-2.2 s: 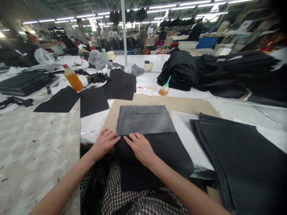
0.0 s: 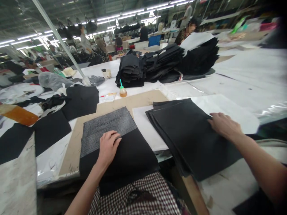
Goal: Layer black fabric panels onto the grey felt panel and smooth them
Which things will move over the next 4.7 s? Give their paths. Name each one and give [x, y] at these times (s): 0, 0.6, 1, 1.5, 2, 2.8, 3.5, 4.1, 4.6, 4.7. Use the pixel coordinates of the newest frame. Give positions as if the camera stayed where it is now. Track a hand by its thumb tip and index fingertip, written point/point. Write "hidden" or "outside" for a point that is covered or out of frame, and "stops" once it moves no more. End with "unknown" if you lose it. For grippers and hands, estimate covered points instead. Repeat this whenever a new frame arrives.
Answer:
black fabric panel: [197, 136] [194, 131] stops
left hand: [119, 139]/[120, 136] [123, 138]/[124, 138] [122, 139]/[124, 141] [123, 142]/[124, 141] [84, 158]/[82, 148] [125, 135]/[126, 132] [124, 136]/[129, 133] [120, 138]/[124, 134] [111, 143]/[116, 141] [111, 143]/[117, 141]
right hand: [206, 118]/[207, 117] [133, 137]/[127, 134] [129, 137]/[126, 131] [129, 138]/[129, 136] [131, 136]/[131, 134] [135, 130]/[133, 128] [137, 131]/[135, 132] [132, 137]/[126, 133] [131, 139]/[124, 135] [130, 138]/[124, 135]

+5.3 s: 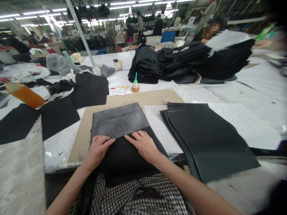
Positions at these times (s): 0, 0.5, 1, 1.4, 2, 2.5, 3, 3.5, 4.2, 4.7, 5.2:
black fabric panel: [129, 155] [130, 154] [131, 155] [131, 156] [132, 157] [132, 155] [132, 157] [138, 158] [211, 142] [212, 139] [212, 139]
left hand: [110, 144]/[115, 140] [110, 146]/[115, 141] [95, 151]/[103, 146] [94, 153]/[100, 146] [88, 158]/[95, 150] [96, 153]/[99, 147] [100, 154]/[100, 152] [91, 155]/[93, 144] [139, 134]/[138, 132] [138, 139]/[138, 139] [139, 132]/[139, 128]
right hand: [134, 142]/[125, 136] [120, 145]/[116, 141] [117, 147]/[110, 142] [106, 152]/[101, 146] [106, 152]/[97, 147] [109, 152]/[102, 146] [147, 135]/[144, 134] [151, 132]/[149, 134] [220, 125]/[218, 119] [145, 140]/[140, 132] [150, 126]/[147, 126]

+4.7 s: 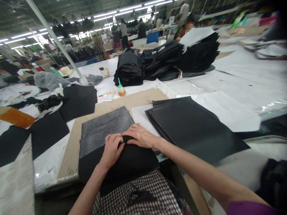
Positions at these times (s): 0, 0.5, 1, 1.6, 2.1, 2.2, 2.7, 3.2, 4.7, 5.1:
black fabric panel: [121, 162] [121, 158] [120, 157] [120, 158] [120, 159] [120, 160] [119, 160] [117, 161] [113, 164] [114, 163]
left hand: [123, 142]/[123, 143] [124, 135]/[124, 132] [122, 135]/[127, 133] [123, 137]/[127, 134] [111, 142]/[115, 138] [109, 144]/[113, 140] [100, 148]/[107, 144] [101, 151]/[108, 145] [76, 164]/[83, 158] [76, 167]/[82, 159]
right hand: [128, 143]/[123, 136] [133, 128]/[131, 129] [135, 129]/[132, 131] [139, 129]/[137, 130] [129, 139]/[123, 135] [129, 139]/[121, 135] [129, 139]/[120, 136] [116, 145]/[112, 142] [95, 158]/[86, 154] [95, 158]/[86, 155]

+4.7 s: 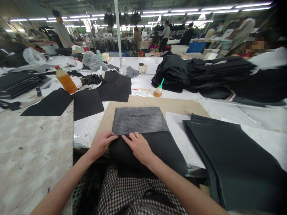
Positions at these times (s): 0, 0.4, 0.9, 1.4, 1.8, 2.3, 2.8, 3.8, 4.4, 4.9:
black fabric panel: [147, 155] [148, 155] [151, 154] [150, 154] [152, 162] [163, 162] [176, 163] [184, 176] [162, 170] [158, 170]
left hand: [113, 140]/[118, 137] [111, 143]/[118, 138] [115, 142]/[120, 137] [123, 143]/[121, 138] [120, 150]/[119, 145] unknown
right hand: [130, 142]/[123, 136] [130, 142]/[123, 136] [131, 143]/[125, 137] [179, 139]/[171, 134] [158, 144]/[155, 132] [188, 142]/[181, 135] [199, 144]/[187, 137] [190, 156]/[184, 157] [187, 153]/[184, 149] [177, 146]/[174, 145]

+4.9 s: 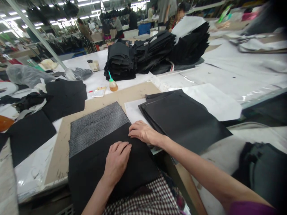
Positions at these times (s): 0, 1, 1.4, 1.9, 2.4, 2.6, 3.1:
black fabric panel: [117, 172] [114, 172] [115, 169] [116, 166] [118, 164] stops
left hand: [129, 151]/[133, 146] [125, 151]/[126, 148] [122, 143]/[125, 137] [122, 143]/[127, 136] [127, 140]/[131, 133] [128, 140]/[133, 132] [129, 139]/[134, 131]
right hand: [131, 136]/[129, 136] [130, 131]/[127, 129] [132, 131]/[129, 133] [134, 131]/[131, 132] [136, 130]/[133, 131] [136, 130]/[134, 131] [145, 133]/[140, 131]

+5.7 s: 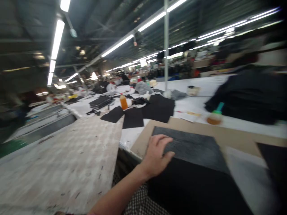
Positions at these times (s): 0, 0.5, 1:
left hand: [171, 153]/[171, 139] [193, 171]/[192, 161] [207, 181]/[210, 172]

